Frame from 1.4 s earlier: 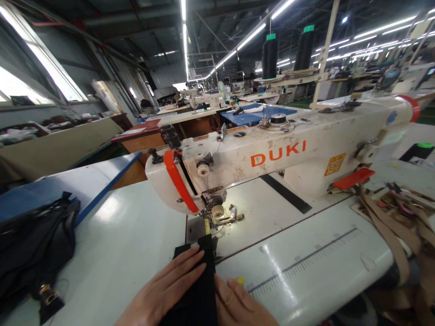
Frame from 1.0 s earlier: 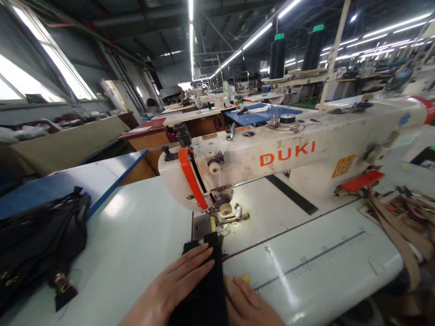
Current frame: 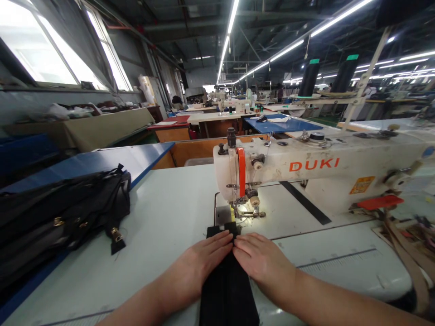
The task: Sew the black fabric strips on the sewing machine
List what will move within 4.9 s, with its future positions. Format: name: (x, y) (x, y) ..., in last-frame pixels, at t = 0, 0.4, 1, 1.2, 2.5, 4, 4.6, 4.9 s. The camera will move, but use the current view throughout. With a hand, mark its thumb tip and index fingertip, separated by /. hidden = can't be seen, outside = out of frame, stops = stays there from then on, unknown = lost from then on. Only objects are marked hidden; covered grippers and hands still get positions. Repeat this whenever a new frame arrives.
black fabric zipper panel with gold pull: (228, 281) (229, 261) (227, 253) (227, 255) (228, 260) (228, 255) (231, 259) (230, 260)
left hand: (222, 273)/(239, 250) (226, 249)/(239, 233) (223, 240)/(238, 224) (223, 239)/(239, 224) (193, 312)/(242, 282) (221, 316)/(244, 303) (225, 244)/(238, 239) (235, 235)/(236, 217)
right hand: (235, 254)/(233, 255) (239, 238)/(236, 239) (240, 234)/(235, 234) (239, 235)/(234, 234) (270, 324)/(245, 316) (261, 325)/(258, 321) (248, 313)/(242, 305) (249, 310)/(244, 306)

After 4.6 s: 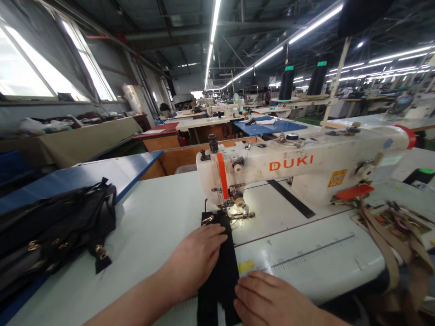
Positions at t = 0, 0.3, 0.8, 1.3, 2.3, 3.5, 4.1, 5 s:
black fabric zipper panel with gold pull: (222, 263) (222, 264) (220, 272) (218, 267) (220, 273) (218, 294) (222, 266) (221, 268)
left hand: (215, 249)/(228, 242) (226, 239)/(226, 221) (222, 253)/(227, 232) (213, 276)/(227, 248) (218, 277)/(227, 249) (214, 273)/(225, 249) (220, 239)/(227, 225) (221, 237)/(226, 223)
right hand: (239, 313)/(234, 306) (239, 309)/(235, 307) (219, 303)/(221, 308) (219, 293)/(227, 289) (238, 253)/(234, 249) (222, 281)/(221, 274) (228, 244)/(227, 241) (228, 239)/(226, 238)

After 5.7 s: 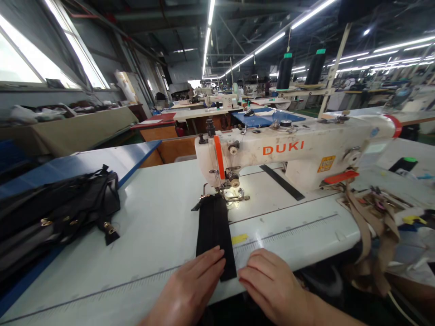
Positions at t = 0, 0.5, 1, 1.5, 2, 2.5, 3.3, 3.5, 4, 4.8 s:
left hand: (218, 275)/(229, 263) (218, 276)/(228, 264) (220, 278)/(231, 265) (197, 277)/(221, 251) (190, 269)/(223, 247) (214, 274)/(230, 264) (215, 274)/(228, 266) (216, 274)/(230, 266) (217, 277)/(231, 266) (225, 228)/(224, 209)
right hand: (244, 280)/(237, 282) (241, 282)/(233, 281) (243, 282)/(233, 281) (242, 284)/(233, 283) (245, 284)/(235, 284) (242, 283)/(234, 283) (244, 281)/(234, 279) (245, 282)/(235, 280) (243, 283)/(234, 279) (237, 273)/(234, 280)

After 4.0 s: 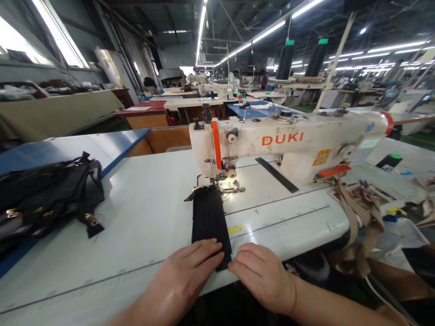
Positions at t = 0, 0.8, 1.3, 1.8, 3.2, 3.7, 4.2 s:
left hand: (211, 268)/(225, 258) (218, 220)/(218, 201) (219, 214)/(218, 198) (218, 223)/(221, 212) (216, 274)/(225, 263) (225, 256)/(230, 257) (225, 259)/(230, 256)
right hand: (238, 273)/(228, 270) (231, 264)/(227, 270) (230, 264)/(226, 267) (236, 272)/(227, 273) stops

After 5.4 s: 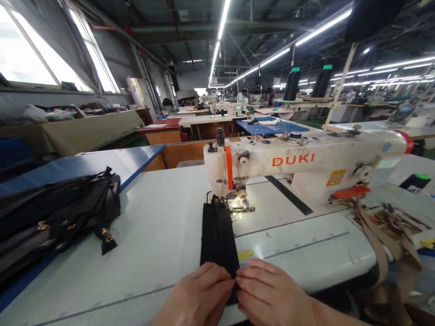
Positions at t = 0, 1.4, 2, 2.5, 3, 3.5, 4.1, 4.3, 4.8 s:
black fabric zipper panel with gold pull: (219, 244) (220, 244) (220, 242) (220, 239) (220, 232) (220, 233) (218, 235) (219, 228) (215, 208)
left hand: (231, 290)/(241, 293) (228, 231)/(228, 216) (228, 231)/(228, 215) (226, 225)/(227, 213) (226, 275)/(236, 260) (232, 284)/(237, 266) (221, 284)/(235, 270) (221, 270)/(233, 258) (222, 230)/(227, 225)

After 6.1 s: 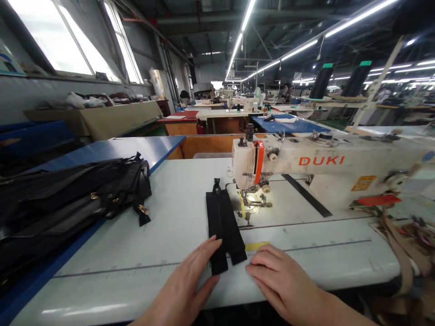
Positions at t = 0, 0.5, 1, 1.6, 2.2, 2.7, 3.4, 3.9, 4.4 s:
black fabric zipper panel with gold pull: (224, 225) (223, 226) (223, 228) (221, 227) (239, 308) (244, 311) (231, 317) outside outside
left hand: (213, 273)/(221, 243) (216, 275)/(228, 260) (211, 263)/(218, 243) (226, 226)/(230, 215) (223, 274)/(233, 287) unknown
right hand: (257, 279)/(246, 282) (252, 272)/(240, 263) (252, 264)/(242, 260) (237, 250)/(234, 217) (238, 294)/(236, 286) (236, 302)/(233, 289) (234, 289)/(223, 280) (237, 275)/(232, 289) (237, 281)/(232, 292)

